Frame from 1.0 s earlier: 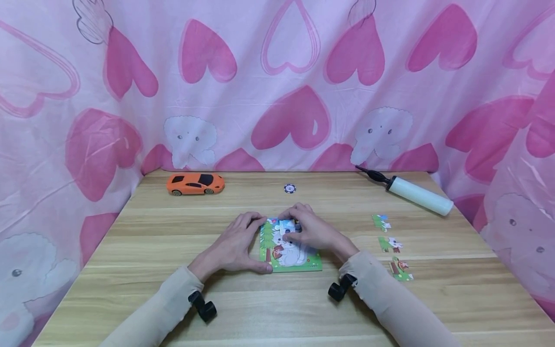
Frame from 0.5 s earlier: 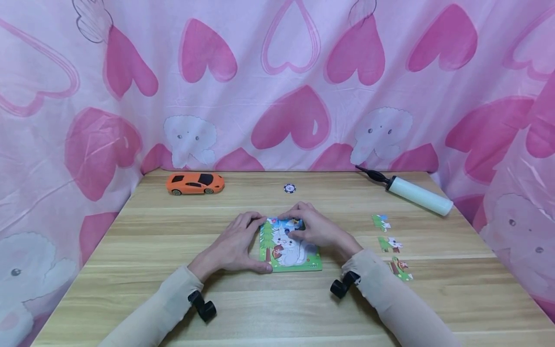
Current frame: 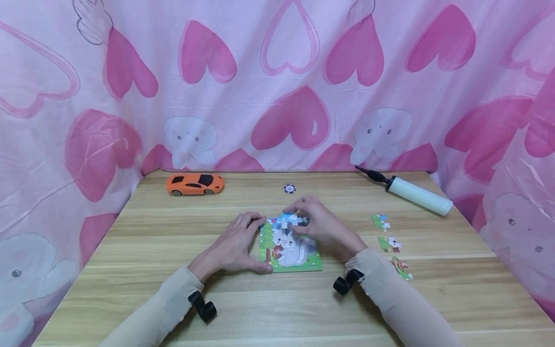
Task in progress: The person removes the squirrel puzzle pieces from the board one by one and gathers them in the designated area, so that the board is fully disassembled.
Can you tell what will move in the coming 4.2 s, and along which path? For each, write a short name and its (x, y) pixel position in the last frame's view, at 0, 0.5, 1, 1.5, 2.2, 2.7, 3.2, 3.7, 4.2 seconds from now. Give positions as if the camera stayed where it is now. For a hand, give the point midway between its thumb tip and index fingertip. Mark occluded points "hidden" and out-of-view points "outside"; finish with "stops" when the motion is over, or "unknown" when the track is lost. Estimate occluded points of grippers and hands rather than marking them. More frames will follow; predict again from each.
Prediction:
blue sky puzzle piece: (290, 220) (317, 194) (341, 182) (358, 195) (354, 219) (353, 221) stops
right hand: (288, 223) (317, 195) (342, 184) (358, 198) (354, 219) (353, 223) (352, 222) (342, 212) (315, 199)

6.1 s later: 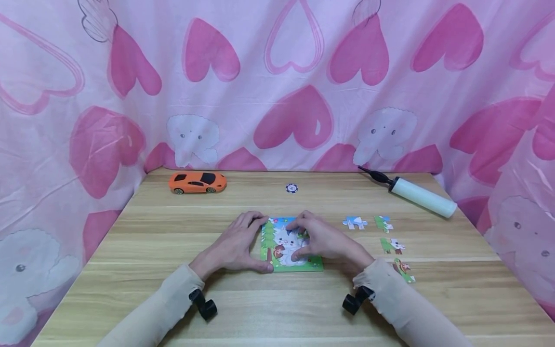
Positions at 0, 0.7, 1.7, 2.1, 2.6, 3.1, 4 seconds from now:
white squirrel face puzzle piece: (292, 240) (292, 239) (312, 208) (339, 191) (366, 191) (369, 211) (363, 244)
right hand: (289, 244) (291, 241) (315, 206) (343, 189) (371, 189) (374, 209) (366, 241)

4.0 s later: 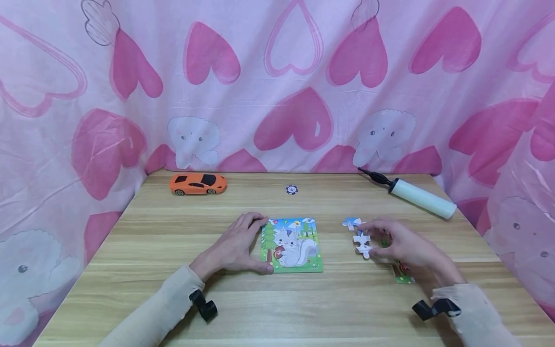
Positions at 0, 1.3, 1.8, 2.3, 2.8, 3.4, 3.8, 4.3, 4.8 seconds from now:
right hand: (365, 242) (363, 244) (361, 228) (341, 206) (315, 204) (294, 236) (289, 256) (288, 260) (287, 261)

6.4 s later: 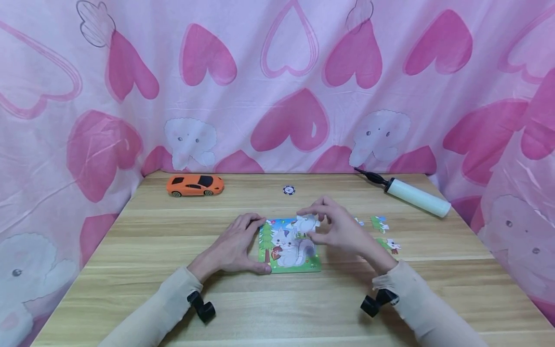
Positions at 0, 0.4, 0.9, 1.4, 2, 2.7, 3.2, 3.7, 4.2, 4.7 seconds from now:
white squirrel body puzzle piece: (305, 225) (321, 208) (342, 202) (365, 225) (368, 263) (368, 272) (368, 272) (363, 270) stops
right hand: (303, 226) (320, 210) (341, 202) (363, 228) (366, 266) (366, 273) (366, 273) (352, 233) (326, 205) (311, 200)

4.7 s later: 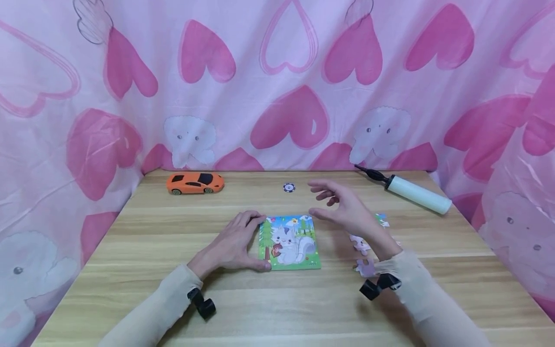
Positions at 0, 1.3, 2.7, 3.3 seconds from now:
right hand: (311, 198) (297, 231) (302, 225) (308, 217)

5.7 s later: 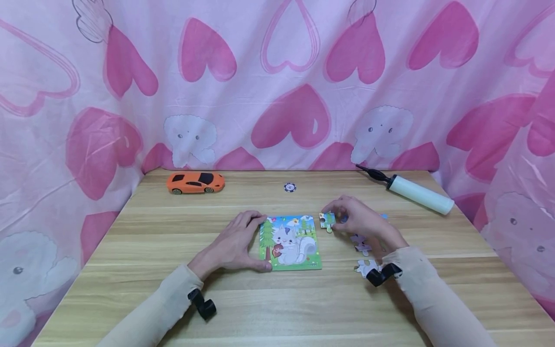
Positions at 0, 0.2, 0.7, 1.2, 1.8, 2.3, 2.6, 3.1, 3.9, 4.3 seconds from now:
green and white puzzle piece: (307, 241) (307, 241) (307, 241) (307, 241) (307, 241) (307, 241) (307, 241) (307, 240) (307, 239) (306, 229)
right hand: (329, 221) (329, 222) (329, 220) (326, 214) (314, 216) (303, 234) (303, 238) (301, 243) (302, 240) (305, 230)

